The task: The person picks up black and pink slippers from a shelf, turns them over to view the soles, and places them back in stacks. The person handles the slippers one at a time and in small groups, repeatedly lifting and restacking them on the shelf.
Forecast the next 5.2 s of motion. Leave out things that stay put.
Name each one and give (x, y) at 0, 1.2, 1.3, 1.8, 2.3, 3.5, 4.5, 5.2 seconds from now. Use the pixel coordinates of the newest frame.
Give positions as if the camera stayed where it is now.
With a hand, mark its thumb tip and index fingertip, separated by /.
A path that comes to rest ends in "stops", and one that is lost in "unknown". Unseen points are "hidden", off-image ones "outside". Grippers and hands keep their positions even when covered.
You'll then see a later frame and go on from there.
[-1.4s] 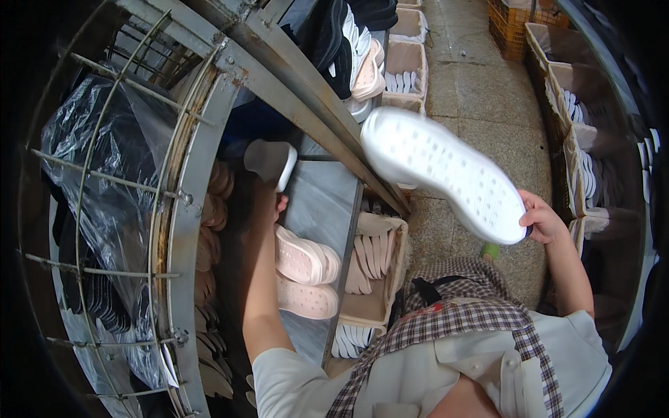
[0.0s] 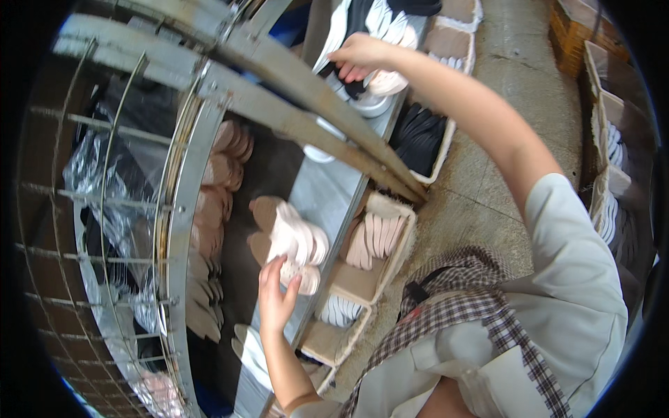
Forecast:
white perforated shoe sole: (334, 37) (310, 16) (308, 15) hidden hidden hidden hidden hidden
stack of three pink soles: (207, 240) (207, 240) (207, 240) (207, 240) (201, 228) (389, 394) (412, 375) (410, 373)
single pink perforated sole: hidden hidden hidden hidden hidden (352, 373) (386, 351) (373, 356)
left hand: (297, 277)/(283, 258) (234, 154)/(232, 150) (238, 144)/(240, 139) (211, 239)/(216, 238) (213, 240)/(211, 237) (384, 399)/(359, 380) (386, 339)/(400, 334) (366, 347)/(378, 339)
right hand: (328, 56)/(340, 67) (458, 258)/(458, 262) (461, 252)/(460, 256) (460, 266)/(459, 268) (460, 257)/(458, 258) (401, 353)/(380, 341) (435, 330)/(415, 343) (440, 323)/(416, 330)

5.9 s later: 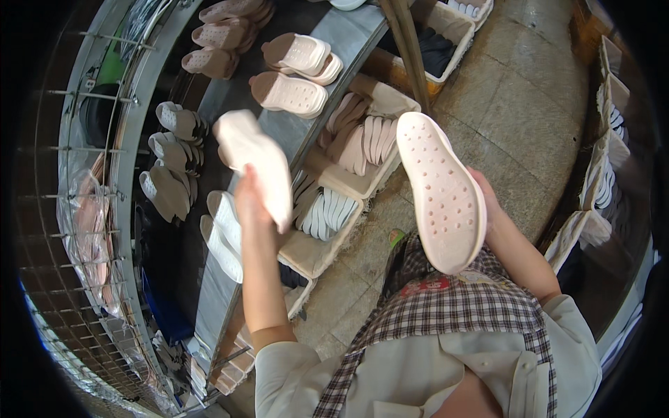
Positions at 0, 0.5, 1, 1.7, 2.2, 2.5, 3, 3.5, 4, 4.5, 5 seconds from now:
stack of three pink soles: (443, 193) (419, 207) (416, 218) (400, 172) (388, 166) (387, 165) (394, 165) (416, 151) (396, 186) (386, 184) (381, 190)
left hand: (251, 164)/(264, 161) (400, 197)/(414, 198) (414, 208)/(425, 210) (399, 196)/(401, 175) (386, 204)/(380, 180) (384, 202)/(379, 180) (391, 199)/(381, 175) (415, 198)/(410, 179) (386, 186)/(376, 168) (371, 200)/(382, 174) (373, 191)/(388, 180)
right hand: (465, 167)/(435, 172) (449, 187)/(428, 204) (457, 196)/(438, 214) (466, 187)/(451, 165) (467, 202)/(451, 172) (466, 198)/(450, 169) (468, 186)/(453, 156) (471, 177)/(453, 144) (472, 177)/(460, 157) (474, 181)/(452, 153) (461, 190)/(438, 155)

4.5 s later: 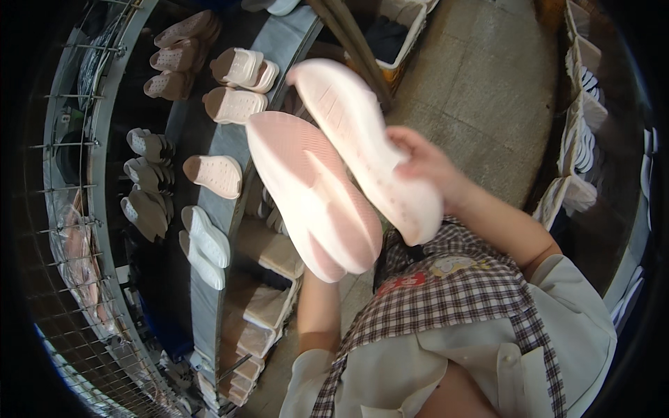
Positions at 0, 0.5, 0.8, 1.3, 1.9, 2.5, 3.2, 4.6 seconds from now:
stack of three pink soles: (340, 178) (341, 176) (334, 170) (368, 174) (209, 130) (227, 101) (222, 105) (222, 105)
left hand: (306, 197)/(319, 170) (308, 188)/(322, 174) (285, 189)/(308, 176) (347, 161)/(361, 150) (184, 120)/(199, 121) (205, 102)/(218, 97) (166, 115)/(156, 104) (173, 102)/(177, 104)
right hand: (400, 163)/(378, 138) (395, 173)/(374, 142) (426, 160)/(391, 154) (425, 174)/(390, 148) (366, 161)/(352, 152) (396, 163)/(393, 166) (382, 160)/(381, 163) (395, 182)/(395, 181)

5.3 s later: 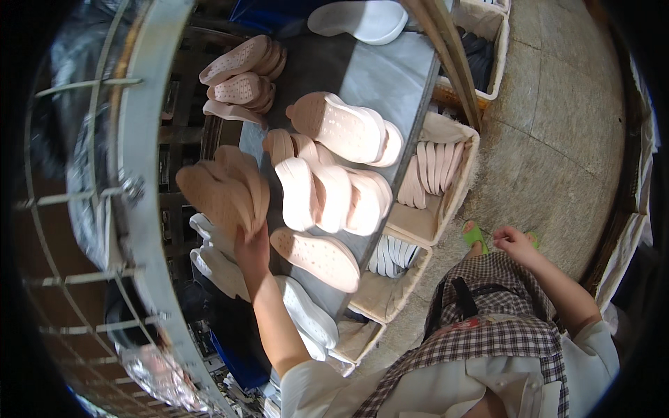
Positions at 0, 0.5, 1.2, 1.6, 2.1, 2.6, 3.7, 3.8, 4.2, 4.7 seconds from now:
stack of four pink soles: (225, 191) (395, 346) (500, 309) (507, 304) (507, 299) (519, 304) (517, 327) (512, 325) (510, 317) (511, 316)
left hand: (237, 225)/(245, 214) (407, 389)/(403, 360) (461, 293)/(470, 276) (482, 284)/(494, 275) (480, 278)/(491, 269) (471, 303)/(473, 269) (470, 313)/(470, 276) (472, 314)/(470, 278) (473, 323)/(467, 291) (472, 315)/(462, 289)
right hand: (494, 243)/(494, 239) (451, 321)/(421, 288) (538, 268)/(503, 268) (543, 260)/(514, 282) (542, 256)/(513, 275) (553, 294)/(545, 250) (545, 355)/(563, 271) (545, 354)/(562, 270) (552, 342)/(560, 261) (550, 326)/(566, 247)

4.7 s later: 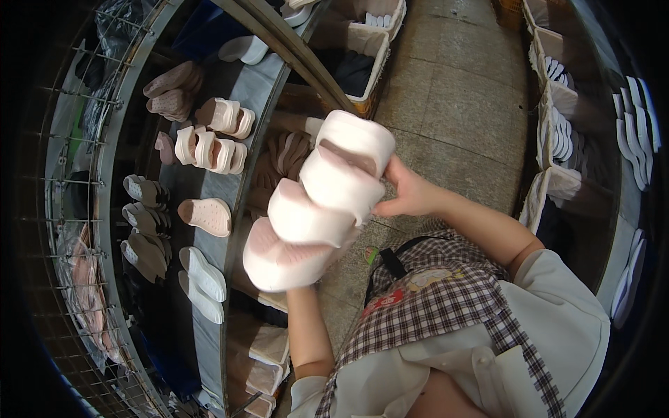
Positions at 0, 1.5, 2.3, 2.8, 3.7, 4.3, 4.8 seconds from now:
stack of four pink soles: (319, 202) (320, 203) (338, 203) (343, 205) (365, 210) (342, 174) (388, 209)
left hand: (312, 232)/(302, 213) (276, 232)/(295, 210) (274, 219)/(295, 204) (282, 211)/(304, 179) (223, 167)/(197, 163) (336, 247)/(314, 218) (360, 184)/(377, 185)
right hand: (369, 211)/(360, 146) (397, 149)/(364, 149) (400, 178)/(365, 166) (396, 183)/(363, 173) (368, 182)/(355, 177) (377, 155)/(363, 150) (390, 188)/(382, 175)

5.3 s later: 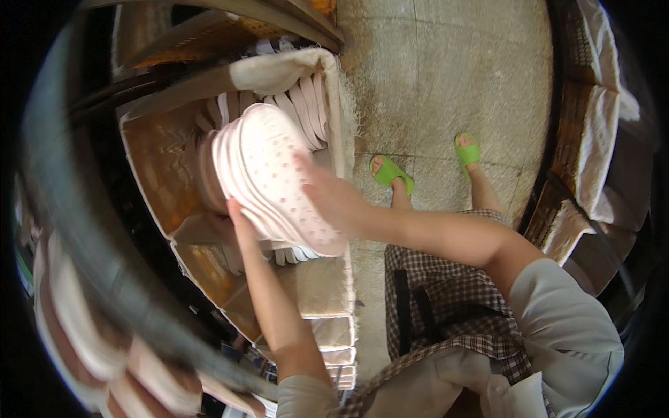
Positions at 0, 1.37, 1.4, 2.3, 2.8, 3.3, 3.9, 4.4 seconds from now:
stack of four pink soles: (274, 178) (290, 164) stops
red pen: hidden hidden hidden (204, 394) (192, 378) (220, 377) (220, 409) hidden
left hand: (238, 197)/(223, 204) (370, 264)/(346, 242) (369, 271)/(345, 249) (244, 360)/(245, 341) (236, 360)/(242, 349) (237, 358)/(242, 347) (236, 353)/(242, 344) (162, 379)/(156, 377)
right hand: (311, 191)/(309, 151) (471, 267)/(465, 261) (468, 266)/(461, 259) (202, 397)/(197, 388) (194, 388)/(205, 370) (215, 380)/(210, 370) (215, 412)/(207, 407) (423, 320)/(421, 309)

